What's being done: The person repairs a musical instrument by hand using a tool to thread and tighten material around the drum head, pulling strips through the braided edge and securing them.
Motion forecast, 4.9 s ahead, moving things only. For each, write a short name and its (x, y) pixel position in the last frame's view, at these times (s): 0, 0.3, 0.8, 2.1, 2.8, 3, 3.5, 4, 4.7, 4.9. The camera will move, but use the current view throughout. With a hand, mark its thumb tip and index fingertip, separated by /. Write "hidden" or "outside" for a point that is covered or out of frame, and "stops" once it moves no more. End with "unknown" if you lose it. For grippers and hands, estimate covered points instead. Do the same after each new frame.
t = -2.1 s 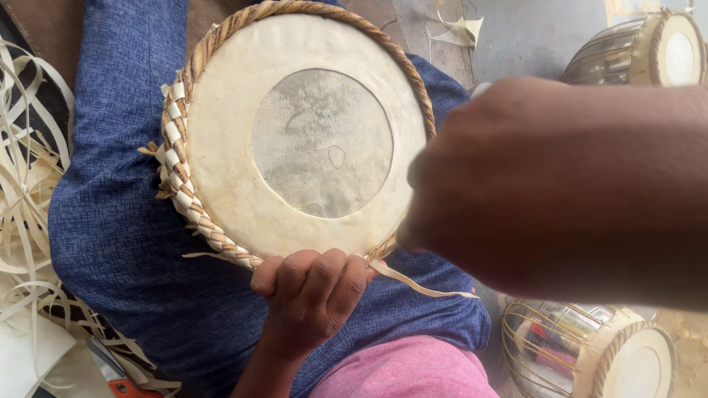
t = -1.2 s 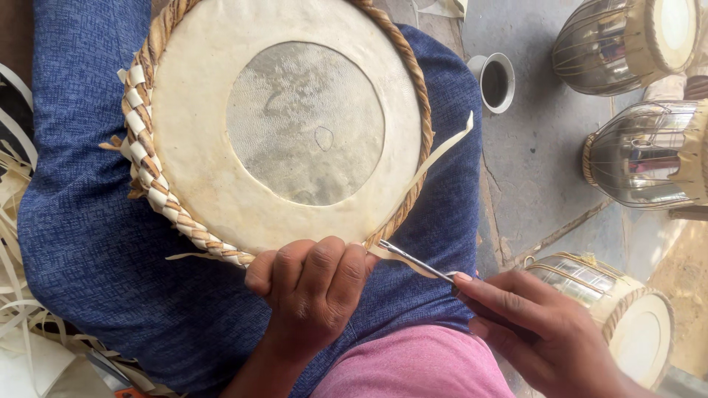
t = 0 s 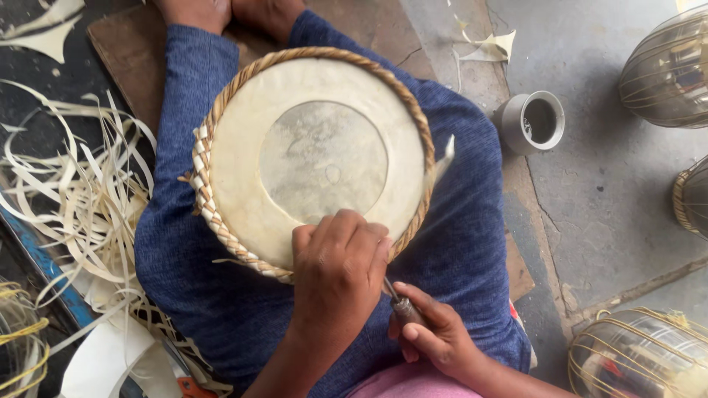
steel tabla drum with braided rim: (313, 166) (321, 184) (306, 198) (305, 157) (303, 155) (299, 153) (310, 153) (303, 160) (310, 168) (316, 170)
wooden-handled awl: (403, 310) (418, 345) (418, 345) (380, 303) (433, 298) (463, 344) (438, 325) stops
rawhide lacing strip: (441, 166) (435, 299) (475, 308) (344, 238) (361, 237) (359, 240) (353, 247) (338, 275) (394, 275) (412, 290)
left hand: (391, 247)/(382, 236) (379, 284)/(389, 266) (385, 327)/(374, 313) (332, 259)/(322, 257) (357, 260)/(350, 257) (351, 261)/(345, 257) (349, 265)/(341, 262) (346, 276)/(336, 254) (344, 272)/(336, 262) (344, 277)/(348, 269)
right hand: (410, 330)/(398, 285) (415, 281)/(395, 300) (435, 343)/(412, 323) (383, 321)/(359, 282) (456, 351)/(426, 309) (471, 372)/(443, 339) (371, 287)/(384, 288) (394, 300)/(375, 291) (407, 279)/(401, 298) (425, 295)/(412, 305)

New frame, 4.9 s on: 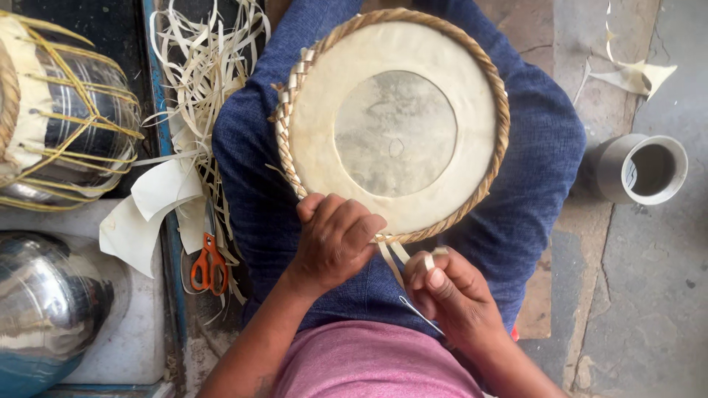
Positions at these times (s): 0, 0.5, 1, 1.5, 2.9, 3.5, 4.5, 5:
steel tabla drum with braided rim: (392, 126) (381, 154) (366, 139) (359, 130) (366, 139) (359, 126) (357, 128) (356, 120)
wooden-handled awl: (440, 333) (468, 371) (453, 222) (454, 213) (446, 212) (452, 208) (440, 179) (431, 156)
rawhide lacing strip: (391, 263) (383, 121) (451, 61) stops
rawhide lacing strip: (420, 259) (395, 135) stops
left hand: (376, 232)/(379, 222) (390, 128)/(359, 118) (401, 137)/(373, 113) (419, 162)/(379, 95) (432, 180)/(389, 121) (438, 172)/(384, 119) (414, 121)/(369, 95) (399, 108)/(375, 99)
right hand: (435, 277)/(421, 282) (497, 396)/(479, 353) (459, 264)/(475, 216) (461, 262)/(461, 213) (458, 254)/(450, 194) (455, 256)/(459, 199) (437, 207)/(451, 169) (429, 180)/(441, 144)

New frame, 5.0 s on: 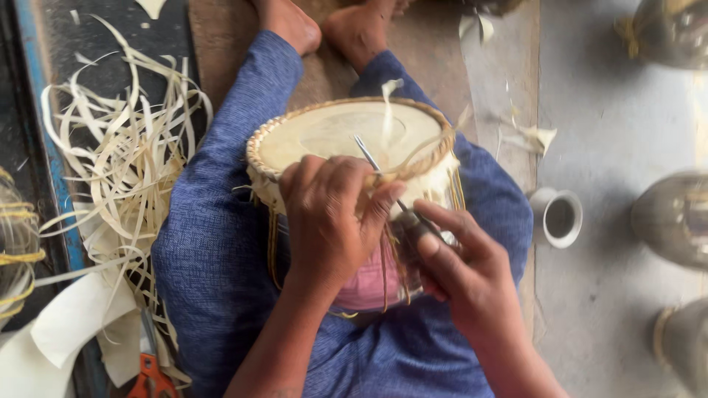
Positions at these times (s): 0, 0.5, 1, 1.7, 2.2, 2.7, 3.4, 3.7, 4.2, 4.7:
steel tabla drum with braided rim: (356, 199) (354, 211) (360, 185) (355, 190) (344, 192) (361, 193) (359, 195) (358, 191) (354, 190) (358, 200)
wooden-handled awl: (418, 224) (404, 250) (377, 287) hidden hidden (385, 298) (385, 298) (385, 298) (385, 298) (386, 287)
rawhide lacing strip: (442, 137) (442, 137) (419, 283) (402, 290) (393, 276) (409, 277) (387, 281) (383, 285) (397, 295) (401, 205)
left hand: (405, 188)/(371, 177) (397, 215)/(382, 201) (386, 270)/(386, 259) (355, 256)/(354, 247) (364, 275)/(348, 262) (371, 273)/(359, 270) (382, 272)/(367, 268) (388, 273)/(378, 269) (388, 274)/(377, 270) (368, 222)/(362, 195)
right hand: (425, 248)/(421, 211) (407, 310)/(418, 249) (393, 315)/(399, 281) (397, 296)/(374, 281) (392, 287)/(371, 255) (417, 275)/(403, 245) (420, 274)/(409, 265) (395, 275)/(396, 258) (395, 288)/(412, 271) (400, 316)/(368, 262)

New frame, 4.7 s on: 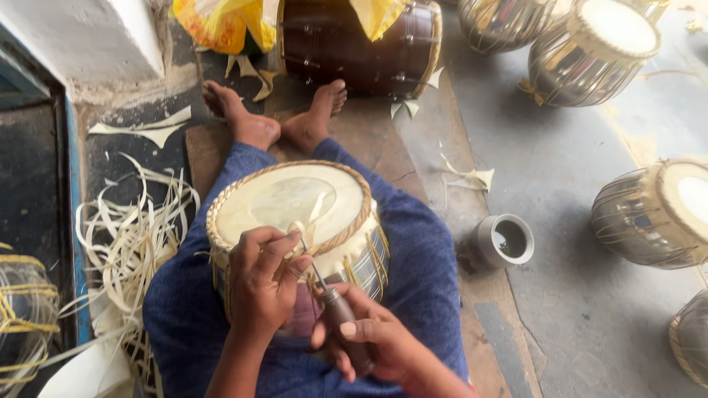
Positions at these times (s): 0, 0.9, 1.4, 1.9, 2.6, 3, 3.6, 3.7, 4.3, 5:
steel tabla drum with braided rim: (299, 241) (292, 242) (283, 235) (281, 234) (279, 243) (282, 245) (286, 247) (285, 246) (284, 238) (288, 236)
wooden-handled awl: (336, 310) hidden hidden hidden hidden (375, 351) (368, 299) (362, 296) (351, 275) (330, 277)
rawhide lacing strip: (295, 229) (291, 236) (296, 254) (296, 257) (311, 264) stops
left hand: (311, 258)/(300, 236) (291, 242)/(285, 227) (295, 243)/(290, 233) (288, 249)/(287, 242) (296, 229)/(285, 232) (282, 228)/(274, 231) (331, 262)/(292, 232) (331, 261)/(292, 228) (328, 241)/(284, 220) (303, 241)/(294, 235)
right hand: (342, 328)/(323, 293) (308, 266)/(320, 255) (316, 283)/(324, 277) (308, 262)/(307, 272) (374, 347)/(366, 323) (396, 367)/(384, 333) (383, 332)/(384, 284) (381, 329)/(381, 280) (384, 309)/(376, 275) (347, 316)/(347, 280)

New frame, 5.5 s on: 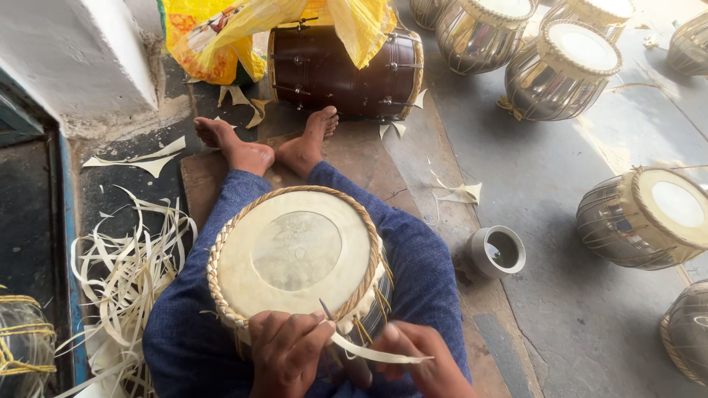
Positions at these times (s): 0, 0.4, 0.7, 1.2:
rawhide lacing strip: (376, 355) (352, 350) (330, 307) (311, 331)
left hand: (327, 332)/(330, 324) (314, 315)/(309, 308) (319, 320)/(311, 312) (330, 336)/(327, 326)
right hand: (373, 343)/(369, 351) (377, 377)/(370, 375) (348, 328)/(331, 305) (349, 355)/(309, 327)

